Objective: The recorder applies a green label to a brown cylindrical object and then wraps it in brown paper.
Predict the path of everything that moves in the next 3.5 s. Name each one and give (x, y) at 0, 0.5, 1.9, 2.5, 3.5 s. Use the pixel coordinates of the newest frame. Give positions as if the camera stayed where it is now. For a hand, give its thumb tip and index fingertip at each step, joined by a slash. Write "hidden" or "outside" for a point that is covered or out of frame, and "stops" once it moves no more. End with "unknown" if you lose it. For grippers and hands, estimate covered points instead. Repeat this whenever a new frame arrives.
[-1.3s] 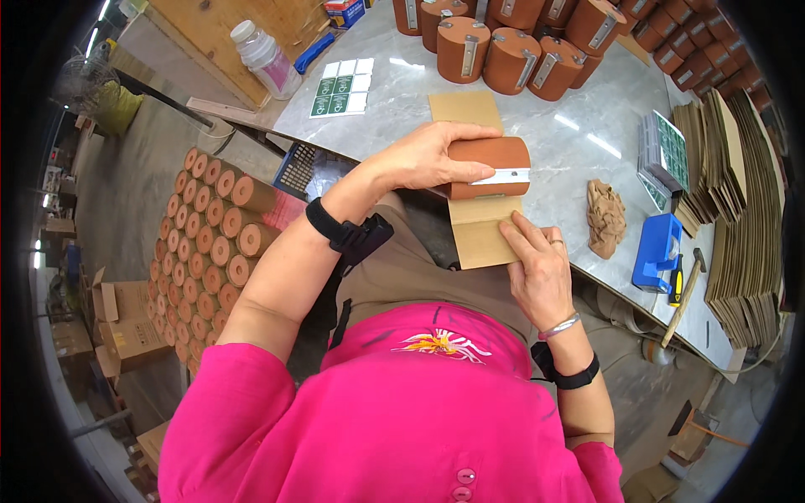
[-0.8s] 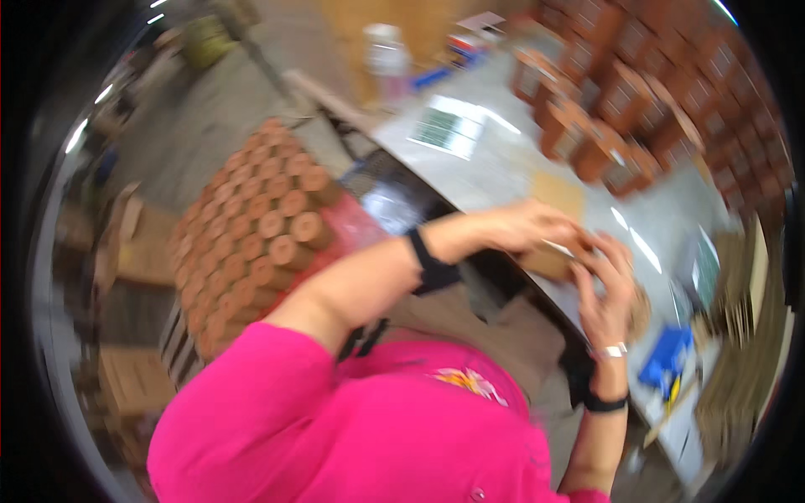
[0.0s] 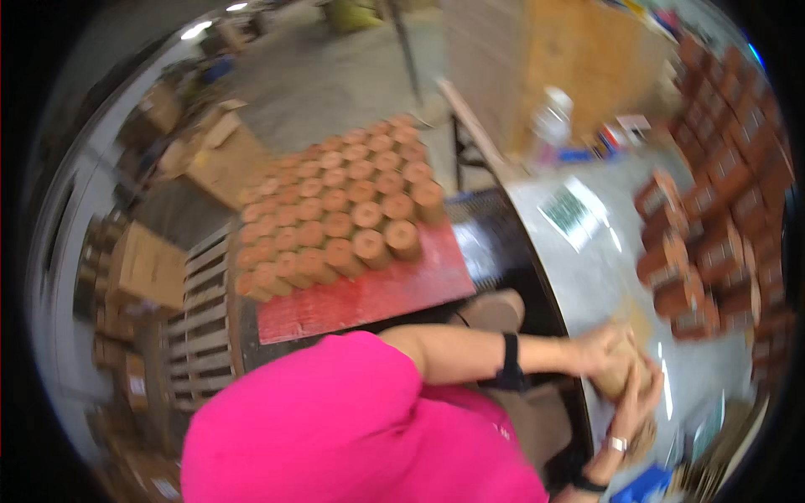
terracotta cylindrical pot with metal strip: (625, 373) (610, 366) (623, 329) (619, 345) (623, 371)
brown paper wrapping strip: (621, 370) (612, 357) (623, 326) (619, 345) (607, 383)
left hand: (624, 361)/(630, 342) (615, 347)/(613, 343) (594, 316)/(595, 302) (624, 355)/(621, 335) (597, 395)/(627, 348)
right hand: (632, 363)/(639, 354) (628, 357)/(630, 365) (605, 339)/(636, 313) (627, 330)/(619, 328) (598, 375)/(636, 359)

